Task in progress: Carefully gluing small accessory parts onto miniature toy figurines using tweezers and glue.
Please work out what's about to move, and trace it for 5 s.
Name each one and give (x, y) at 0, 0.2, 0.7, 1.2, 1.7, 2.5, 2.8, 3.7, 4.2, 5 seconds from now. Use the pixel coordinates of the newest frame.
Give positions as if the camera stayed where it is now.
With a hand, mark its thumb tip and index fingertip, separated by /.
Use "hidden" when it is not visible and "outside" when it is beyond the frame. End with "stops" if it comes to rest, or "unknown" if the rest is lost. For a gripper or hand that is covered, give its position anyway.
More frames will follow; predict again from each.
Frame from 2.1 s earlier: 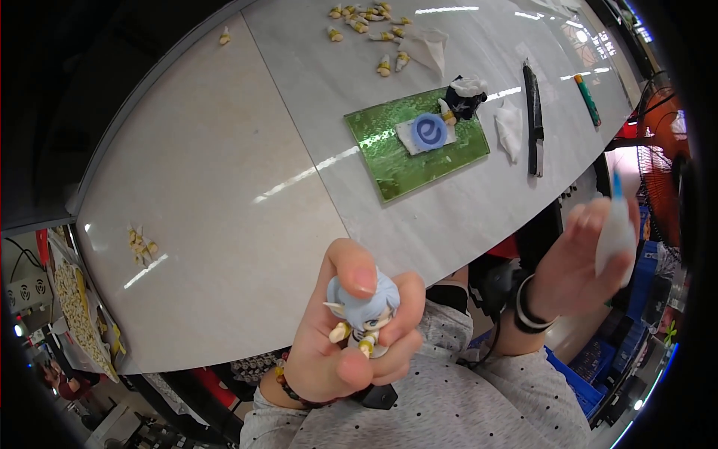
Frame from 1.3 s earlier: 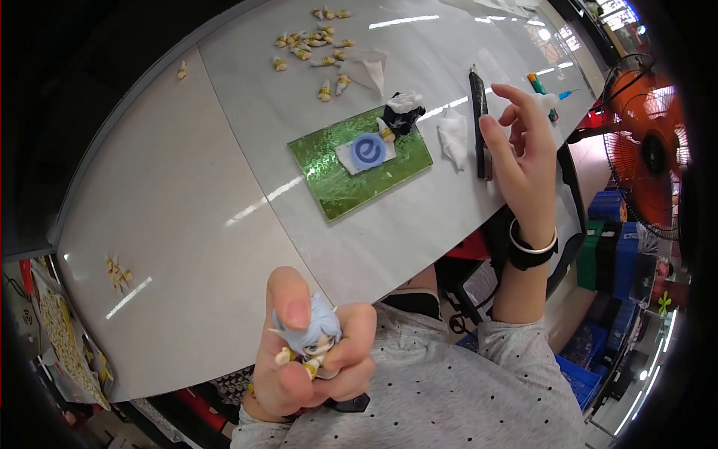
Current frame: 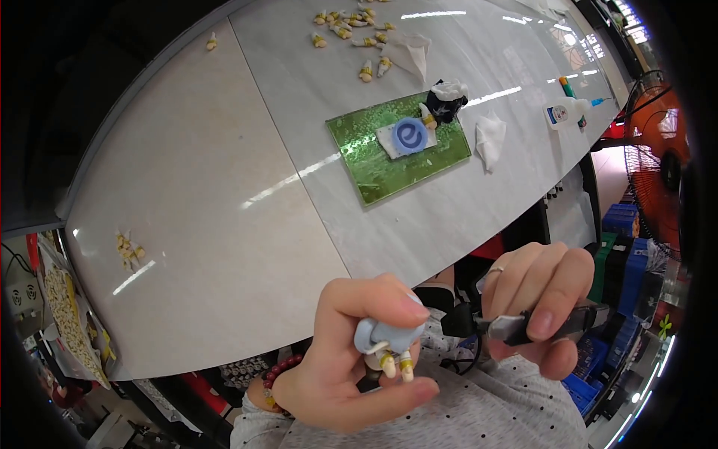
black utility knife: (550, 323) (540, 316) (522, 323) (519, 327) (533, 320) hidden hidden (534, 316) (539, 314) (526, 139)
blue-haired elf figurine: (388, 343) (404, 343) (416, 339) (421, 341) (427, 341) (434, 337) (443, 337) (444, 326) (447, 325) (423, 347)
left hand: (427, 400)/(400, 302) (429, 386)/(430, 285) (461, 410)/(496, 308) (447, 397)/(491, 300) (456, 403)/(500, 315) (441, 396)/(472, 309) (450, 398)/(477, 301) (461, 372)/(472, 289) (458, 369)/(471, 290) (431, 398)/(457, 305)
right hand: (543, 371)/(538, 317) (536, 350)/(533, 291) (489, 351)/(489, 329) (489, 354)/(485, 329) (490, 348)/(489, 334) unknown

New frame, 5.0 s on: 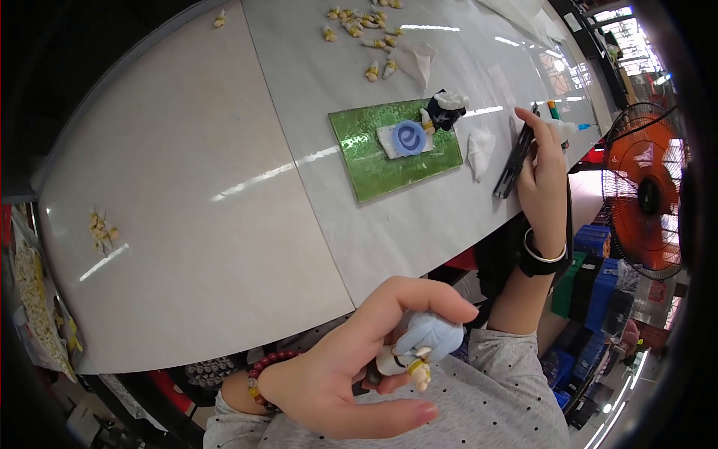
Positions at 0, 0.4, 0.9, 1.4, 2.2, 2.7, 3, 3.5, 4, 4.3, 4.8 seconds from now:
white glue bottle with blue needle tip: (564, 130) (564, 130) (564, 130) (564, 130) (564, 130) (564, 130) (564, 130) (564, 130) (568, 207) (527, 270) (519, 283)
blue-haired elf figurine: (420, 346) (390, 315) (436, 311) (604, 217) (531, 187) hidden hidden hidden hidden hidden hidden
blue-haired elf figurine: hidden hidden hidden hidden hidden hidden hidden outside (152, 102) (272, 418) (367, 330)
left hand: (429, 398)/(453, 305) (409, 399)/(422, 267) outside/(319, 347) unknown
right hand: (523, 143)/(520, 115) (508, 280)/(511, 259) (443, 342)/(445, 326) (590, 230)/(592, 214) (533, 197)/(534, 191) (557, 218)/(556, 215) (545, 235)/(542, 232) (569, 184)/(571, 173) (551, 216)/(540, 179) (489, 308)/(481, 262) (520, 317)/(481, 262)

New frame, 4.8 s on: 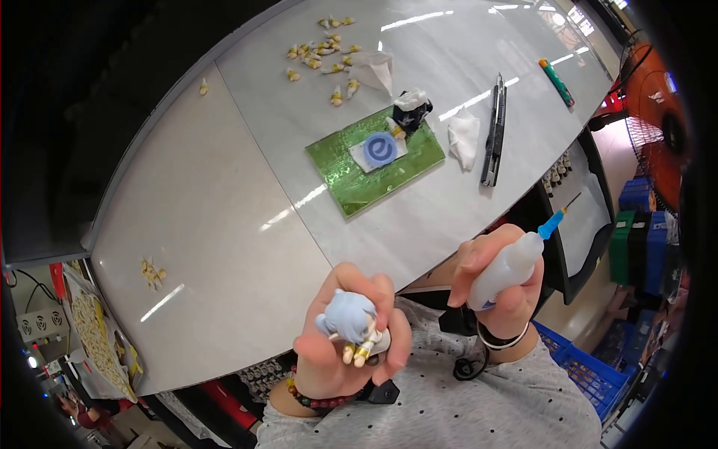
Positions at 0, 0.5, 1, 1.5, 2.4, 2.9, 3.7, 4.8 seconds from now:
white glue bottle with blue needle tip: (507, 269) (474, 255) (468, 256) (492, 310) (463, 369) (455, 353) (514, 260) (526, 93)
blue-haired elf figurine: (352, 326) (348, 330) (328, 329) (330, 318) (346, 324) (341, 315) (308, 300) (301, 314)
left hand: (268, 339)/(370, 282) (321, 390)/(368, 269) (343, 405)/(322, 299) (378, 380)/(313, 295) (366, 394)/(339, 292) (376, 363)/(337, 289) (312, 332)/(283, 268) (290, 346)/(278, 288)
right hand: (513, 305)/(470, 252) (519, 268)/(454, 203) (510, 264)/(451, 207) (528, 362)/(498, 291) (472, 427)/(478, 353) (475, 419)/(472, 333) (589, 261)/(525, 250) (545, 96)/(574, 85)

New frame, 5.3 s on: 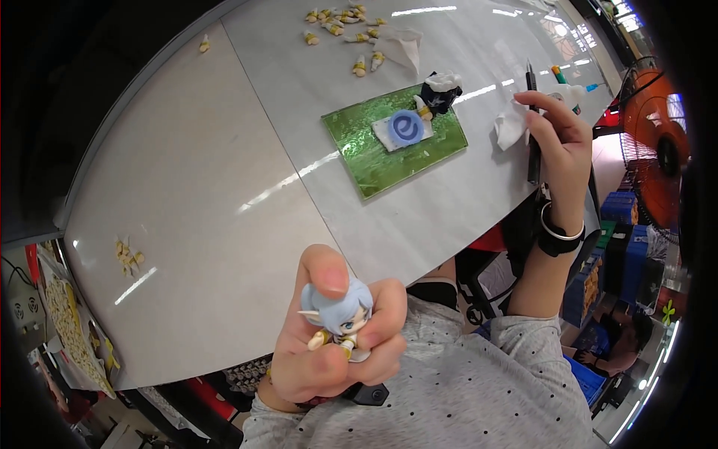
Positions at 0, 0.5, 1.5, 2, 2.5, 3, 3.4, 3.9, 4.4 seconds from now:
black utility knife: (534, 126) (605, 122) (533, 334) (532, 327) (543, 328) (547, 329) (544, 328) (542, 325) (529, 326)
blue-haired elf figurine: (339, 318) (338, 309) (392, 364) (407, 361) (420, 353) (423, 349) stops
left hand: (329, 362)/(327, 277) (333, 363)/(330, 273) (431, 407)/(411, 346) (437, 399)/(435, 333) (440, 398)/(454, 331) (444, 391)/(458, 325) (442, 391)/(455, 322) (445, 389)/(461, 318) (446, 390)/(454, 315)
right hand: (527, 118)/(517, 102) (614, 144)/(586, 92) (548, 365)/(520, 340) (491, 359)/(480, 341) (484, 361)/(482, 348) (478, 357)/(481, 348) (475, 357)/(477, 345) (479, 357)/(480, 343) (506, 349)/(498, 337)

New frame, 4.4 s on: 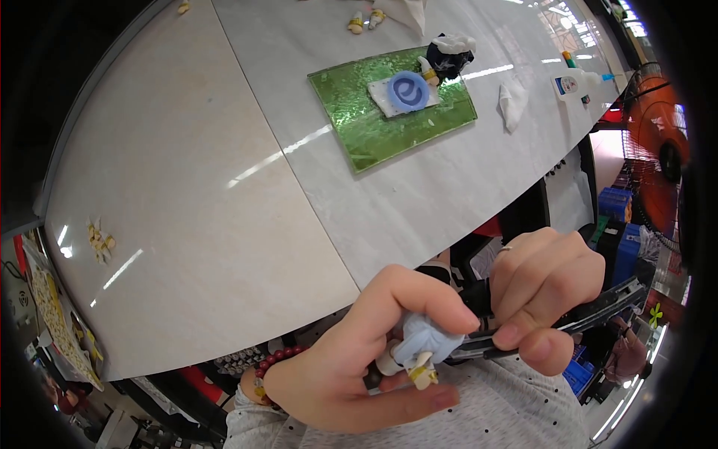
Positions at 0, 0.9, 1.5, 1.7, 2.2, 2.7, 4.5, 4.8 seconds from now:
black utility knife: (544, 331) (559, 330) (562, 327) (561, 329) (561, 332) (551, 321) (530, 91) (530, 91)
blue-haired elf figurine: (417, 349) (425, 338) (429, 339) (428, 340) (425, 343) (414, 336) (417, 317) (469, 312)
left hand: (447, 396)/(461, 315) (440, 388)/(470, 307) (432, 391)/(459, 311) (435, 391)/(459, 312) (437, 391)/(459, 314) (427, 390)/(446, 306) (439, 415)/(414, 206) outside/(383, 383)
right hand: (519, 357)/(508, 340) (493, 351)/(498, 342) (497, 354)/(503, 343) (497, 357)/(503, 344) (492, 361)/(495, 347) (497, 353)/(494, 334) (433, 359)/(432, 305) (491, 349)/(471, 329)

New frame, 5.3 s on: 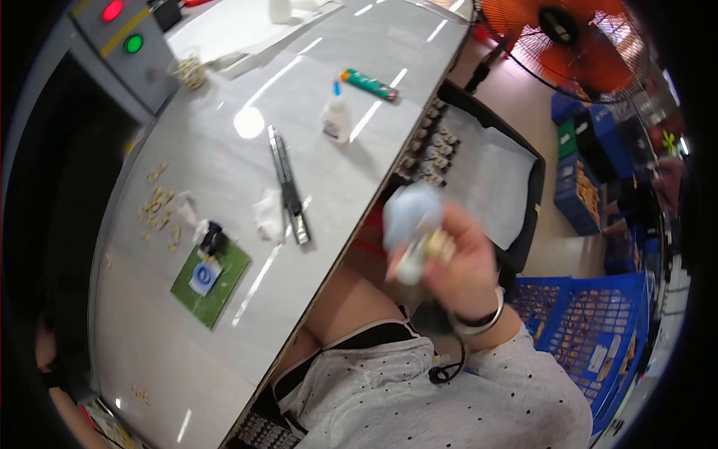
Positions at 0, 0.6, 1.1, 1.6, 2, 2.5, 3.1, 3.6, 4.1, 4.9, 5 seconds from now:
white glue bottle with blue needle tip: (335, 119) (335, 119) (335, 119) (335, 119) (335, 119) (335, 119) (335, 119) (363, 137) (273, 384) (280, 343) (279, 343)
blue-haired elf figurine: (416, 230) (460, 120) hidden hidden hidden hidden hidden hidden hidden hidden hidden
blue-haired elf figurine: hidden hidden hidden hidden hidden hidden (61, 182) outside (238, 402) (210, 381) (206, 387)
left hand: (45, 316)/(42, 305) (55, 258)/(54, 243) (77, 239)/(74, 224) (61, 249)/(54, 228) (86, 241)/(83, 215) (92, 198)/(90, 183) (54, 162)/(60, 170) outside (265, 420)/(205, 372) (216, 417)/(203, 345) (180, 407)/(200, 342)
right hand: (417, 267)/(417, 234) (463, 132)/(467, 126) (496, 110)/(494, 87) unknown

